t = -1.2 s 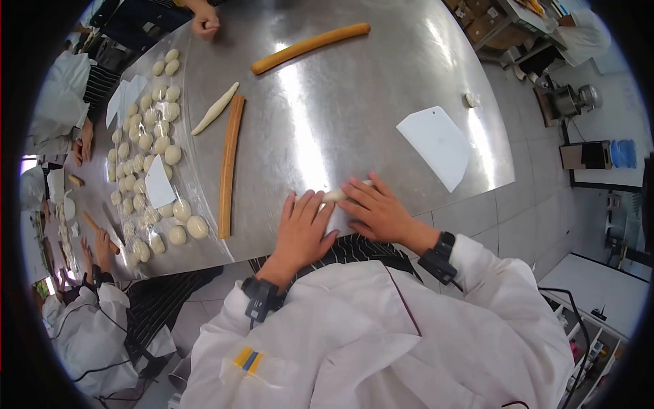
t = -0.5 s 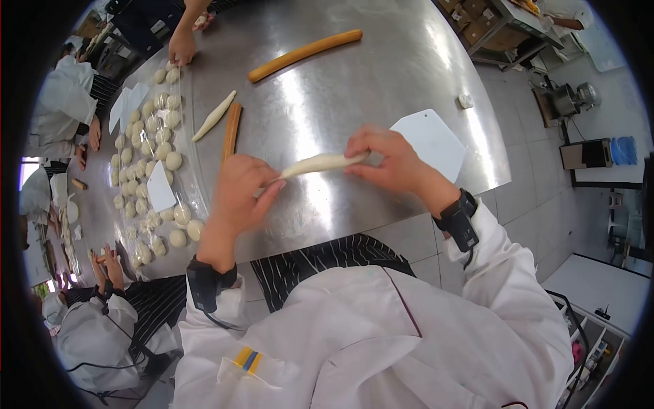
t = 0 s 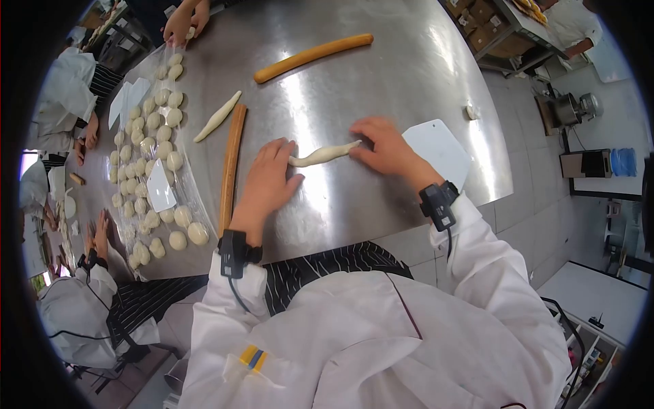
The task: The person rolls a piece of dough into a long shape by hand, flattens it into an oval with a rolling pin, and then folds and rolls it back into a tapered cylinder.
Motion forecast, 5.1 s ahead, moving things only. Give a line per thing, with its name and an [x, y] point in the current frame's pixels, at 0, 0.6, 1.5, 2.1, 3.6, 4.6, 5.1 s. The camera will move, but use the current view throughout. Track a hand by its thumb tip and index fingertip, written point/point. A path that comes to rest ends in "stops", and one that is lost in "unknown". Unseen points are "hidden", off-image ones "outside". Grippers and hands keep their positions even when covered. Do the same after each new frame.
tapered dough roll: [325, 154] [326, 158] [327, 158] [326, 158] [327, 162] [334, 187] [335, 184]
left hand: [296, 174]/[286, 145] [291, 178]/[285, 167] [285, 170]/[282, 165] [284, 174]/[282, 168] [322, 184]/[318, 149] [337, 208]/[320, 163] [337, 205]/[328, 172]
right hand: [357, 148]/[354, 129] [355, 161]/[353, 147] [362, 155]/[367, 152] [360, 160]/[364, 149] [335, 178]/[329, 146] [336, 206]/[333, 161] [332, 199]/[335, 167]

